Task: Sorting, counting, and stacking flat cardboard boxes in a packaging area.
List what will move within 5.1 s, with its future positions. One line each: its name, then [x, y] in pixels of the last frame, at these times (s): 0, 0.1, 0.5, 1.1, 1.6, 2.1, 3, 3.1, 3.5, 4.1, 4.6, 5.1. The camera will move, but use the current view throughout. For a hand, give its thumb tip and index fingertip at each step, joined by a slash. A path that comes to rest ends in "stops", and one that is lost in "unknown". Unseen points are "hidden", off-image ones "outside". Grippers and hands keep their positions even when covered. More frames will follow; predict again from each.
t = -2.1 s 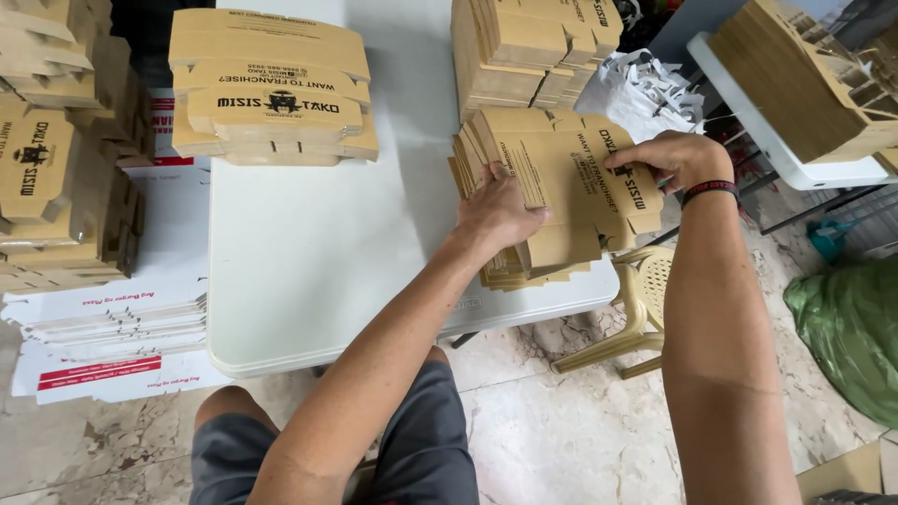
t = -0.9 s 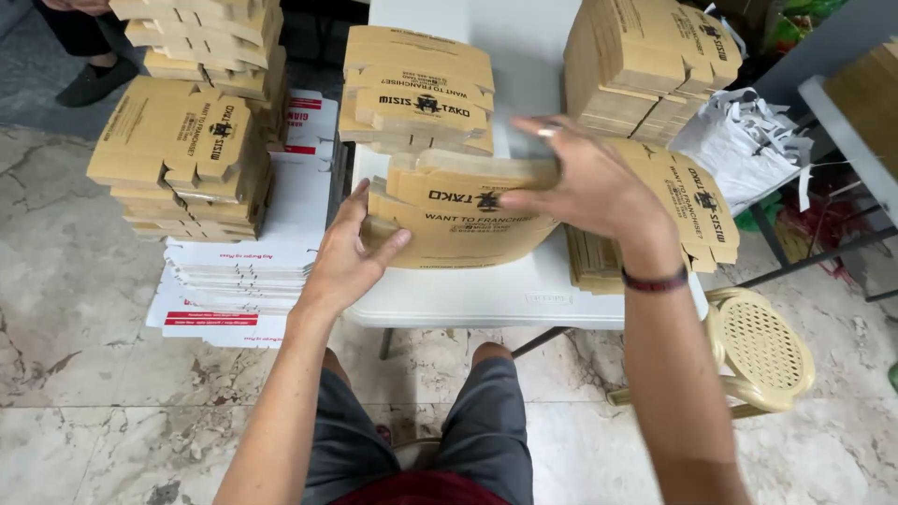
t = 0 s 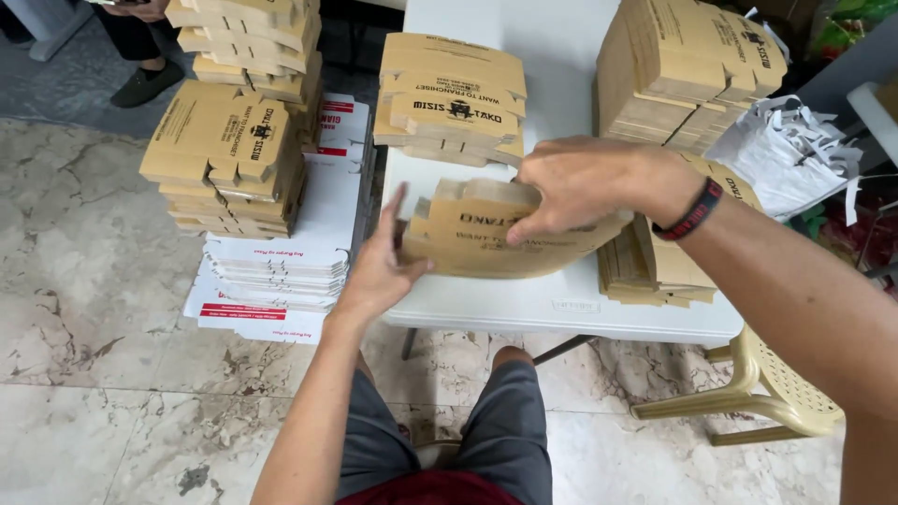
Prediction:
bundle of flat brown cardboard boxes: [498, 231] [500, 248] [451, 293] [457, 453] [393, 460] [395, 469] [388, 464] [389, 459] [386, 461] [379, 469] [378, 468] [378, 453]
left hand: [430, 270]/[408, 197] [392, 277]/[373, 204] [435, 311]/[430, 330] [408, 433]/[369, 390] [293, 449]/[287, 400] [384, 382]/[349, 420] [332, 375]/[316, 414] [330, 376]/[313, 417] [298, 384]/[294, 425] [289, 395]/[287, 441] [285, 395]/[284, 440] [276, 392]/[274, 436]
right hand: [507, 242]/[546, 219] [517, 263]/[572, 236] [511, 285]/[538, 299] [500, 385]/[495, 341] [403, 402]/[437, 390] [381, 448]/[408, 404] [371, 443]/[388, 390] [392, 430]/[398, 379] [463, 472]/[440, 437] [448, 476]/[429, 456] [445, 463]/[437, 455] [432, 425]/[443, 433]

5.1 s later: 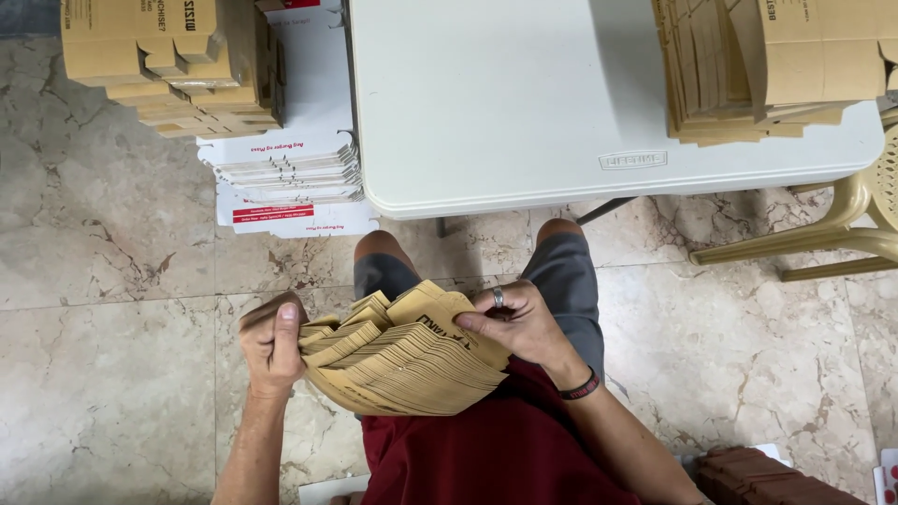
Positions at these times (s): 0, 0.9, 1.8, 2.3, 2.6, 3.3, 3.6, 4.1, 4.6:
left hand: [286, 306]/[299, 345] [286, 304]/[297, 344] [290, 303]/[299, 344] [289, 305]/[298, 345] [291, 298]/[296, 343] [293, 286]/[295, 334] [293, 287]/[295, 335] [294, 288]/[294, 335] [289, 293]/[293, 341]
right hand: [454, 323]/[467, 330] [455, 360]/[435, 331] [464, 364]/[436, 331] [460, 358]/[436, 329] [451, 329]/[425, 297] [445, 333]/[433, 321] [444, 327]/[433, 320] [445, 319]/[420, 311] [445, 349]/[423, 318]

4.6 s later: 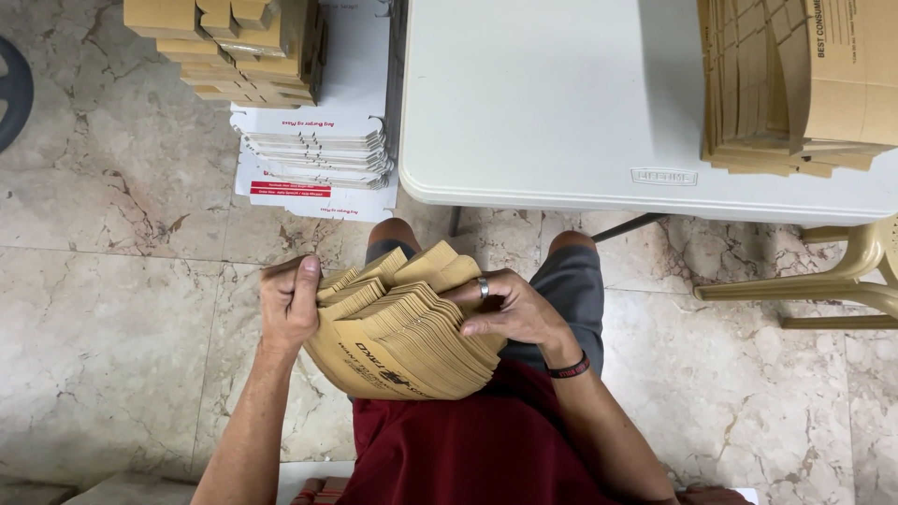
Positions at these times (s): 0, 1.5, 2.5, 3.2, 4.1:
right hand: [459, 335]/[440, 302] [462, 345]/[445, 308] [453, 326]/[459, 329] [451, 319]/[455, 309] [446, 344]/[442, 303]

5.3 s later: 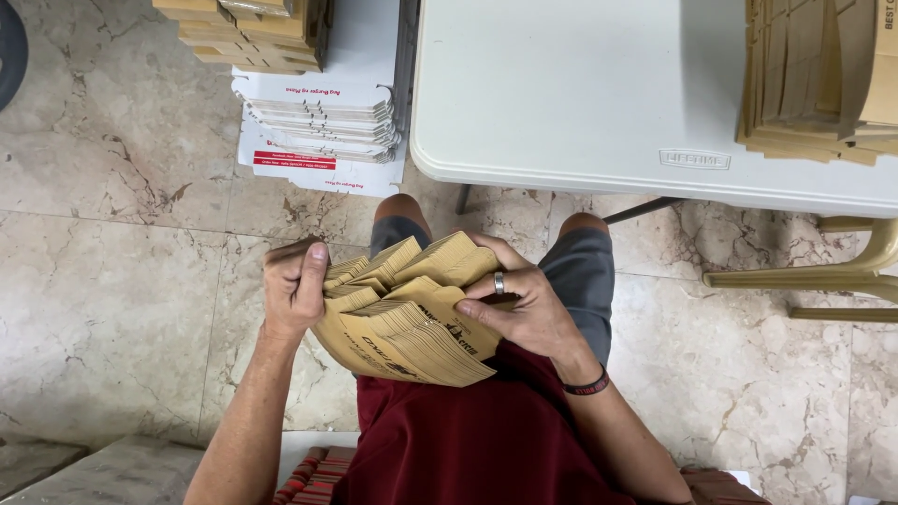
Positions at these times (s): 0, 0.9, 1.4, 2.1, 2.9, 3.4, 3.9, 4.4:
right hand: [463, 308]/[462, 303] [449, 345]/[438, 282] [449, 339]/[437, 283] [459, 303]/[429, 291] [447, 351]/[430, 289] [448, 340]/[434, 299] [446, 304]/[452, 299] [447, 348]/[426, 281]

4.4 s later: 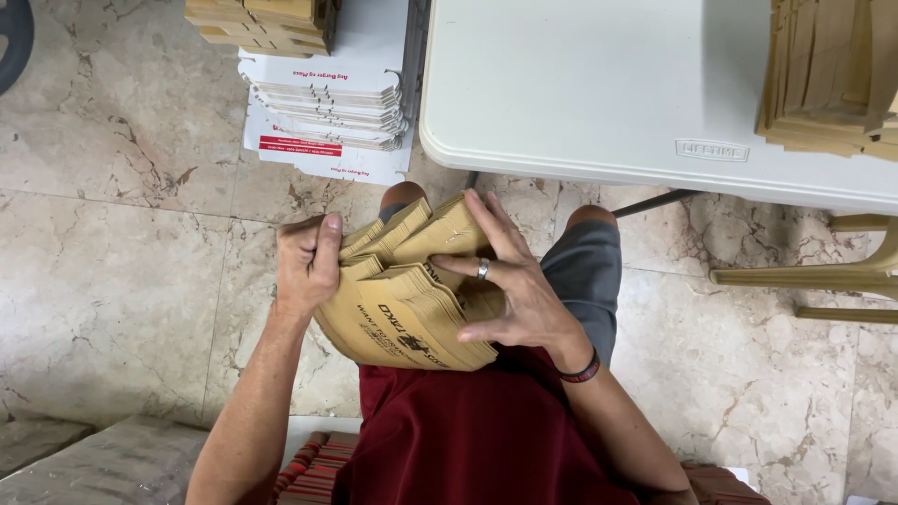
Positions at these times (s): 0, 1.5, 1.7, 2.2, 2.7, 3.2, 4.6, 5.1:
right hand: [455, 337]/[436, 269] [447, 337]/[426, 275] [439, 346]/[425, 274] [445, 342]/[428, 275] [447, 308]/[424, 280] [439, 345]/[423, 279] [441, 298]/[438, 290] [453, 323]/[423, 289]

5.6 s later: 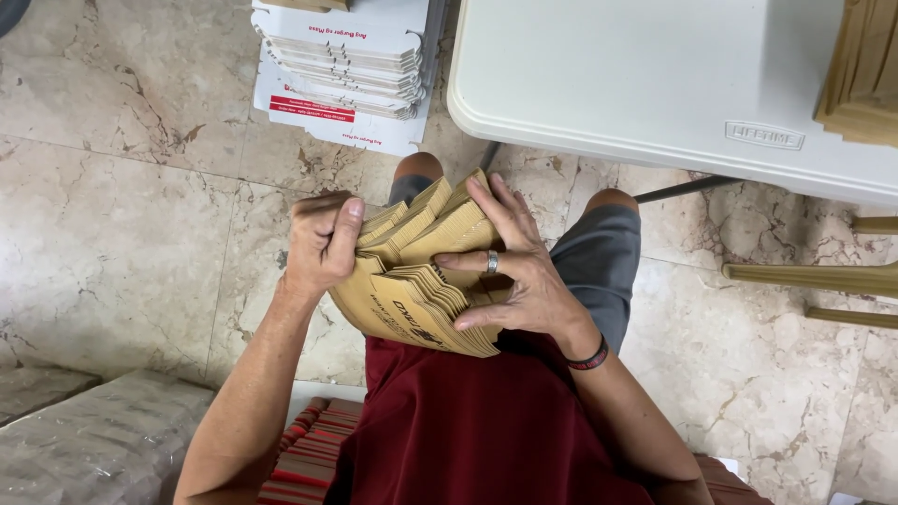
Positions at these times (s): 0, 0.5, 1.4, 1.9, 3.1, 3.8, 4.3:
right hand: [453, 333]/[441, 264] [456, 303]/[445, 257] [450, 336]/[437, 271] [453, 288]/[441, 252] [448, 335]/[435, 274] [456, 320]/[433, 284] [451, 345]/[435, 282]

